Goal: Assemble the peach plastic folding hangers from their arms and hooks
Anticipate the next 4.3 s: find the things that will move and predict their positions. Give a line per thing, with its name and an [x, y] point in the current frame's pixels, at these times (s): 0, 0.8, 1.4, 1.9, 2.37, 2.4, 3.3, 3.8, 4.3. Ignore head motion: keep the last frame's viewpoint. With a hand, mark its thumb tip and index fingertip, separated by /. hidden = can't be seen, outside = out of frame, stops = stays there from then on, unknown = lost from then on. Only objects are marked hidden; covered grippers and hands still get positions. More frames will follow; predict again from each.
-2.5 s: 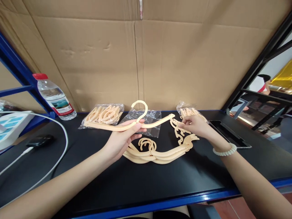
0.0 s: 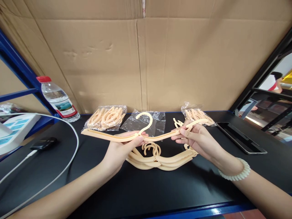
peach folding hanger: [141, 136] [145, 135] [158, 165] [156, 167] [158, 173] [158, 173] [154, 167] stops
left hand: [144, 137]/[145, 134] [139, 130]/[142, 128] [124, 168]/[119, 163] [125, 186]/[121, 182] [124, 197]/[128, 196] [124, 196]/[128, 194] [128, 173]/[132, 166] [141, 131]/[142, 127] [140, 129]/[144, 125]
right hand: [179, 130]/[183, 131] [199, 123]/[201, 123] [216, 150]/[214, 150] [209, 158]/[213, 159] [216, 170]/[210, 165] [216, 170]/[211, 165] [218, 161]/[212, 157] [160, 131]/[158, 126] [180, 122]/[175, 123]

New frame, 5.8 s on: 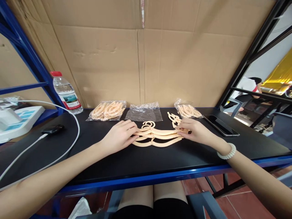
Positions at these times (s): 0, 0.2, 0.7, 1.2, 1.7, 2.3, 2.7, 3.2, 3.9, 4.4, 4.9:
stack of peach hangers: [153, 139] [153, 138] [153, 138] [159, 143] [161, 144] [164, 141] stops
pile of peach end hooks: [174, 119] [174, 119] [174, 119] [174, 119] [174, 119] [174, 119] [174, 119] [174, 119] [175, 119] [169, 118] [166, 118]
left hand: [139, 135]/[138, 134] [137, 135]/[140, 132] [135, 148]/[142, 127] [143, 146]/[155, 135] [148, 151]/[156, 136] [153, 143]/[166, 135] [148, 144]/[156, 128] [136, 134]/[139, 132] [137, 132]/[139, 132] [137, 133]/[140, 133] [138, 133]/[140, 134]
right hand: [178, 131]/[177, 131] [186, 121]/[183, 122] [170, 143]/[166, 127] [175, 150]/[177, 145] [170, 151]/[174, 147] [171, 148]/[173, 145] [176, 131]/[174, 130] [182, 110]/[183, 113] [175, 125]/[169, 114] [166, 126]/[163, 120] [165, 117]/[174, 118]

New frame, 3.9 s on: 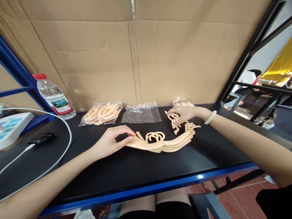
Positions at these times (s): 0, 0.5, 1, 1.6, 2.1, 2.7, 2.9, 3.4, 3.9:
stack of peach hangers: [162, 146] [162, 146] [162, 146] [162, 146] [162, 146] [155, 147] [155, 146] [160, 148] [160, 148]
peach hanger end hook: hidden hidden hidden [167, 116] [136, 121] [115, 120] [115, 121] [113, 120] [113, 119]
pile of peach end hooks: [174, 120] [167, 120] [165, 119] [165, 121] [163, 120] [160, 120] stops
left hand: [133, 137]/[136, 137] [133, 140]/[136, 139] [134, 139]/[136, 140] [135, 140]/[139, 141] [140, 133]/[143, 120] [124, 121]/[126, 128] [124, 122]/[124, 128] [127, 125]/[125, 128] [127, 125]/[127, 127]
right hand: [174, 127]/[168, 115] [165, 128]/[161, 121] [164, 118]/[173, 119] [165, 115]/[171, 116] [143, 126]/[150, 129] [143, 147]/[150, 147] [144, 150]/[152, 151] [172, 130]/[169, 130] [172, 137]/[171, 138]

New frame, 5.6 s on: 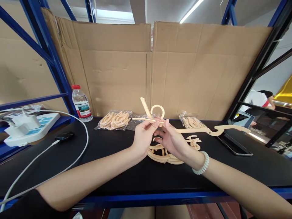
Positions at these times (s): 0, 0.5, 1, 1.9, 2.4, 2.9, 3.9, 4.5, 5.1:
peach folding hanger: [162, 124] [168, 126] [169, 131] [180, 131] [178, 129] [180, 131] [181, 130] [182, 131] [179, 127]
peach hanger end hook: [147, 120] [137, 126] [141, 132] [134, 127] [138, 128] [137, 130] [142, 129] [139, 132] [136, 132]
left hand: [160, 122]/[162, 122] [147, 128]/[149, 130] [152, 134]/[154, 135] [142, 130]/[141, 136] [146, 133]/[143, 138] [148, 138]/[143, 138] [150, 142]/[148, 144] [150, 143]/[147, 145] [151, 140]/[148, 140]
right hand: [164, 119]/[155, 119] [165, 126]/[164, 123] [159, 132]/[157, 128] [161, 136]/[158, 133] [160, 139]/[158, 136] [159, 142]/[159, 139] [158, 143]/[161, 142] [157, 143]/[159, 142] [158, 137]/[159, 136]

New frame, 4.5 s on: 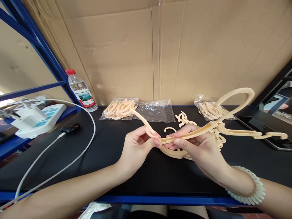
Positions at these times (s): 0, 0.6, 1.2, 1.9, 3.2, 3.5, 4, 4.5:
peach folding hanger: [214, 125] [208, 116] [170, 98] [167, 107] [168, 114] [168, 112] [172, 112] [173, 112]
peach hanger end hook: [147, 125] [143, 125] [136, 106] [136, 108] hidden hidden [144, 109] [146, 109]
left hand: [163, 138]/[159, 142] [164, 134]/[159, 134] [147, 105]/[147, 105] [143, 104]/[144, 105] [149, 118]/[149, 122] [149, 118]/[149, 120] [142, 107]/[146, 108] [151, 125]/[154, 125]
right hand: [174, 140]/[176, 139] [174, 132]/[175, 129] [204, 99]/[202, 98] [207, 104]/[206, 98] [197, 113]/[195, 114] [196, 112]/[198, 112] [201, 109]/[197, 108] [198, 115]/[196, 117]

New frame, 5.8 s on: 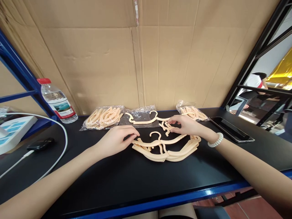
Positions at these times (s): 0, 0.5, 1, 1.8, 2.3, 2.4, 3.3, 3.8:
peach hanger end hook: hidden hidden [177, 124] [174, 112] [141, 135] [140, 134] [123, 122] [130, 125]
left hand: [136, 135]/[139, 137] [138, 136]/[141, 138] [138, 136]/[141, 138] [141, 135]/[145, 131] [150, 142]/[152, 135] [147, 138]/[150, 137] [132, 124]/[131, 131] [139, 129]/[142, 131]
right hand: [171, 129]/[167, 125] [177, 122]/[176, 125] [177, 123]/[176, 125] [182, 110]/[182, 111] [153, 136]/[155, 135] [153, 134]/[154, 134] [162, 139]/[164, 142] [160, 138]/[161, 140]

